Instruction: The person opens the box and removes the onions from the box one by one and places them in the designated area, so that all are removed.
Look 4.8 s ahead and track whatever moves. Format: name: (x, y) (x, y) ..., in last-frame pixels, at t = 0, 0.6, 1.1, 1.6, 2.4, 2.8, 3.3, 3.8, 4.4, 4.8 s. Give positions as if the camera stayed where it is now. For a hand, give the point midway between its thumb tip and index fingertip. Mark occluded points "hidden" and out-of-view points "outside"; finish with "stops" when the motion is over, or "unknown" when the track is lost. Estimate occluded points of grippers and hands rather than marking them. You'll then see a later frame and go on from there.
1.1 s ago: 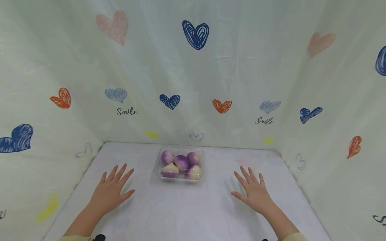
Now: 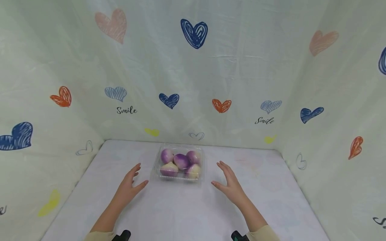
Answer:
clear plastic clamshell box: (180, 164) (180, 164) (179, 164) (184, 164) (189, 166) (191, 166) stops
purple and white onion: (193, 172) (193, 172) (193, 172) (200, 169) (206, 166) (206, 165) (208, 163) stops
left hand: (139, 174) (145, 174) (148, 175) (156, 182) (166, 189) (172, 192) (178, 194) stops
right hand: (212, 174) (193, 174) (177, 176) (175, 181) (178, 189) (181, 192) stops

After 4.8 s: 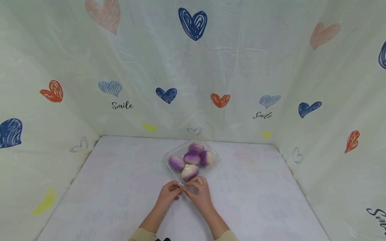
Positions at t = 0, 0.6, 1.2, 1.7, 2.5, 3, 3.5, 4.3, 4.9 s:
clear plastic clamshell box: (191, 162) (190, 161) (190, 161) (189, 160) (183, 160) stops
purple and white onion: (207, 158) (206, 157) (206, 158) (204, 157) (198, 155) (197, 155) (196, 155) (197, 158) (198, 160)
left hand: (179, 191) (179, 192) (177, 191) (175, 191) (174, 189) (172, 190) (170, 190) (166, 185) (162, 185)
right hand: (181, 190) (180, 190) (178, 189) (176, 189) (175, 188) (173, 187) (173, 181) (169, 186) (167, 189)

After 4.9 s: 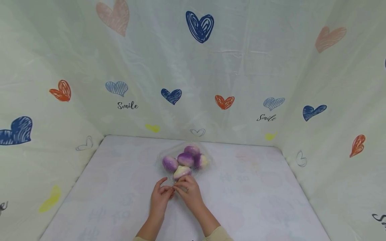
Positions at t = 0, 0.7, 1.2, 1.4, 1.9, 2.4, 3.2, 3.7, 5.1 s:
clear plastic clamshell box: (185, 163) (182, 165) (179, 166) (178, 167) (177, 168) (178, 167) (173, 168) stops
purple and white onion: (201, 161) (198, 167) (194, 172) (193, 175) (191, 178) (191, 177) (184, 180) (181, 179) (180, 178)
left hand: (166, 185) (154, 185) (146, 183) (144, 182) (141, 179) (142, 179) (140, 179) (149, 182) (168, 188)
right hand: (170, 189) (181, 187) (195, 185) (199, 186) (197, 189) (195, 191) (186, 194) (181, 194) (177, 194)

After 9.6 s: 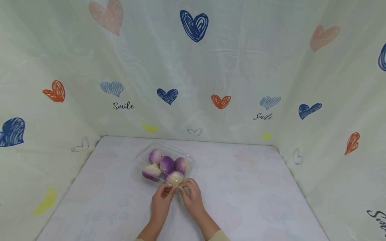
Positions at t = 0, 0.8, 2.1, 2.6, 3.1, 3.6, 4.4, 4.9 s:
clear plastic clamshell box: (165, 167) (164, 167) (165, 167) (166, 167) (168, 167) (176, 167) (188, 165) (189, 162)
purple and white onion: (175, 179) (173, 179) (174, 178) (175, 179) (180, 178) (190, 176) (201, 172) (202, 172)
left hand: (171, 190) (171, 191) (145, 182) (127, 174) (137, 175) (149, 178) (161, 174) (162, 175)
right hand: (176, 191) (175, 191) (177, 190) (181, 188) (187, 184) (199, 175) (212, 161) (213, 149)

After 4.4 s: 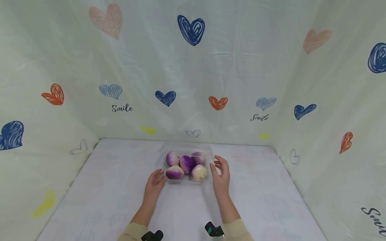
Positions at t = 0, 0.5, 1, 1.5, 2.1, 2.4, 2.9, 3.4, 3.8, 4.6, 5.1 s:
right hand: (210, 162) (211, 150) (211, 141) (211, 136) (206, 142) (202, 149) (198, 160) (194, 170) (195, 173) stops

